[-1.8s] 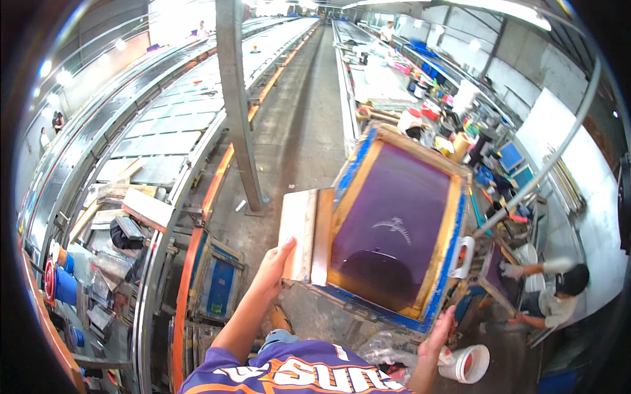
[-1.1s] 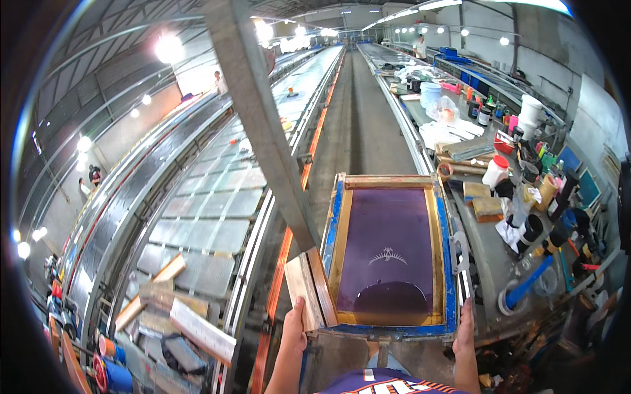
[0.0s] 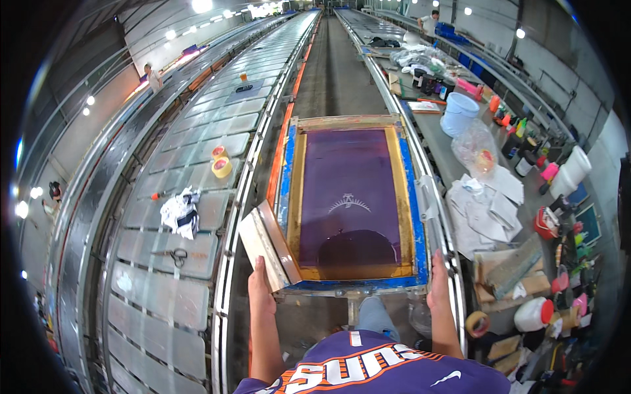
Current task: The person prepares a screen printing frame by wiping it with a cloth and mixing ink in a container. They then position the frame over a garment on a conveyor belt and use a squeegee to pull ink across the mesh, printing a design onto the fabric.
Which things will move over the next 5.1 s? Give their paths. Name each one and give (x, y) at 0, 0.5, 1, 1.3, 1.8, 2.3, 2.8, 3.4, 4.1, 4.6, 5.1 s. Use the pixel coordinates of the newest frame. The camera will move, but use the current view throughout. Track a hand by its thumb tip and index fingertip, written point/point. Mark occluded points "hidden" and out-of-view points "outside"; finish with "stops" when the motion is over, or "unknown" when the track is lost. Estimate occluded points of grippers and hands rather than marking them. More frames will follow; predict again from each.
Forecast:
purple mesh screen printing frame with blue tape: (350, 202) (342, 114) (319, 82) (327, 66) (332, 55) (321, 44) (330, 38) (325, 33) (336, 27) (331, 24) (332, 23)
wooden squeegee with amber blade: (268, 246) (289, 144) (283, 108) (293, 87) (305, 69) (299, 58) (309, 47) (305, 44) (317, 35) (313, 31) (315, 29)
left hand: (259, 258)/(271, 254) (279, 143)/(285, 154) (279, 107)/(285, 116) (288, 85)/(293, 92) (301, 67)/(304, 74) (296, 56)/(299, 62) (306, 44)/(308, 50) (304, 41)/(304, 46) (315, 32)/(314, 36) (313, 29)/(312, 33) (315, 27)/(314, 30)
right hand: (439, 252)/(423, 250) (409, 141)/(399, 150) (370, 86)/(364, 95) (368, 74)/(364, 81) (363, 61)/(360, 68) (346, 47)/(342, 52) (347, 45)/(346, 50) (338, 37)/(338, 42) (346, 31)/(346, 34) (339, 26)/(340, 31) (339, 26)/(340, 29)

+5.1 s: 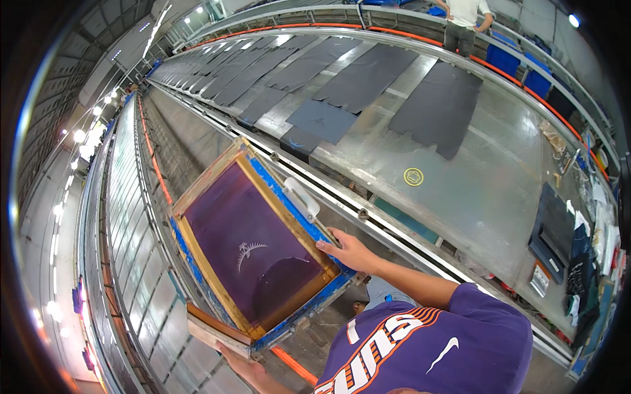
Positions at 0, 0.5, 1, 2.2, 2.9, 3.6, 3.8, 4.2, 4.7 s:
purple mesh screen printing frame with blue tape: (251, 246) (274, 133) (338, 117) (334, 126) stops
wooden squeegee with amber blade: (218, 331) (213, 184) (281, 127) (304, 136) (317, 132) (318, 125) (316, 122) stops
left hand: (216, 344)/(219, 334) (207, 188)/(210, 192) (275, 126)/(281, 133) (294, 128)/(301, 138) (305, 127)/(317, 138) (312, 121)/(316, 132) (310, 120)/(310, 130) stops
right hand: (319, 243)/(321, 234) (324, 148)/(331, 154) (366, 154)/(367, 162) (316, 141)/(321, 127) (320, 136)/(325, 137) (324, 122)/(327, 124) (322, 116)/(332, 113) (301, 115)/(330, 100) (300, 117)/(331, 105)

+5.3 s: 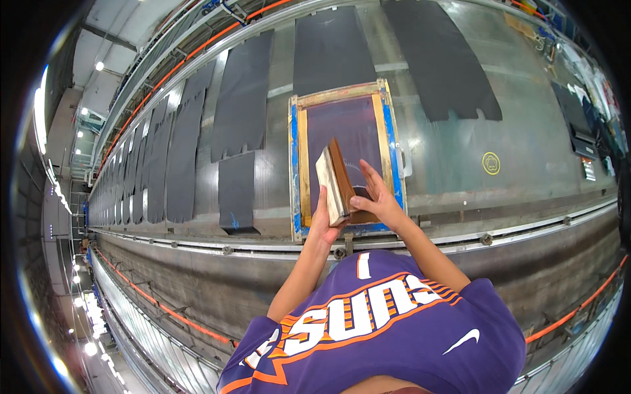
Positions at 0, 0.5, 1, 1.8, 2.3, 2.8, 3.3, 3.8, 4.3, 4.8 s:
wooden squeegee with amber blade: (335, 183) (329, 171) (340, 155) (376, 210) (375, 231) (369, 227) (289, 227) (240, 205) stops
left hand: (322, 184)/(340, 188) (313, 176)/(322, 173) (324, 165)/(329, 151) (356, 216)/(368, 202) (357, 239)/(367, 222) (353, 239)/(361, 222) (276, 239)/(281, 223) (234, 214)/(236, 203) stops
right hand: (353, 201)/(362, 162) (363, 195)/(374, 165) (375, 176)/(378, 151) (394, 220)/(388, 205) (398, 238)/(386, 223) (394, 234)/(381, 219) (306, 232)/(294, 220) (254, 212)/(244, 200) stops

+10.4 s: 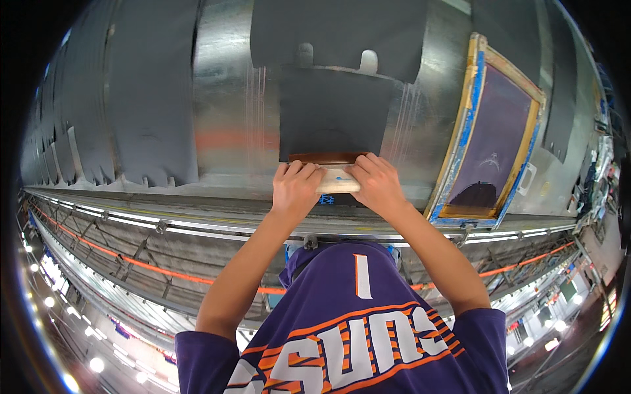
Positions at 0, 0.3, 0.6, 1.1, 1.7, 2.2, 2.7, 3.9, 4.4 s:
wooden squeegee with amber blade: (333, 174) (334, 155) (333, 161) (334, 163) (334, 171) (334, 177) (334, 176) (332, 172) (327, 147)
left hand: (317, 180)/(323, 169) (322, 157)/(322, 151) (316, 166)/(324, 156) (321, 163)/(323, 156) (317, 177)/(324, 166) (315, 186)/(324, 171) (316, 189)/(325, 171) (321, 171)/(318, 168) (320, 150)/(317, 140)
right hand: (355, 181)/(350, 171) (352, 161)/(351, 152) (353, 168)/(349, 158) (349, 169)/(352, 164) (354, 177)/(355, 172) (354, 181)/(355, 178) (353, 182)/(354, 178) (339, 176)/(347, 166) (337, 157)/(342, 144)

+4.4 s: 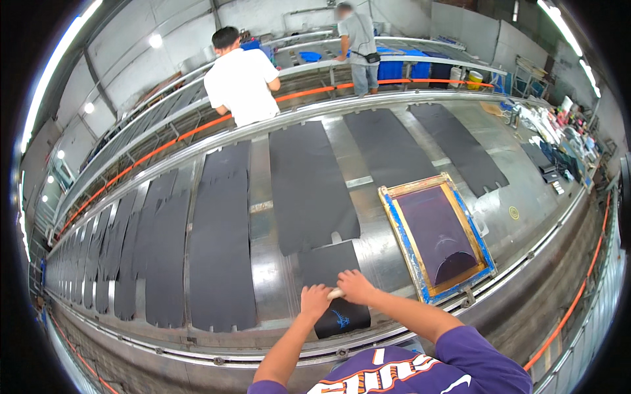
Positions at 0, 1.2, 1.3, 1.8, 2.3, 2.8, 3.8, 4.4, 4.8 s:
wooden squeegee with amber blade: (334, 294) (450, 321) (452, 327) (489, 316) (496, 311) (485, 321) (477, 306) (445, 278) (438, 262)
left hand: (332, 298)/(329, 293) (448, 327)/(454, 333) (446, 324)/(456, 335) (481, 316)/(474, 312) (486, 308)/(485, 314) (483, 331)/(484, 335) (467, 309)/(466, 307) (437, 282)/(446, 288) (431, 277)/(429, 267)
right hand: (342, 296)/(340, 286) (481, 335)/(481, 325) (487, 339)/(487, 329) (510, 327)/(504, 322) (513, 320)/(510, 315) (519, 309)/(523, 300) (499, 306)/(489, 303) (483, 281)/(476, 277) (476, 226)/(477, 220)

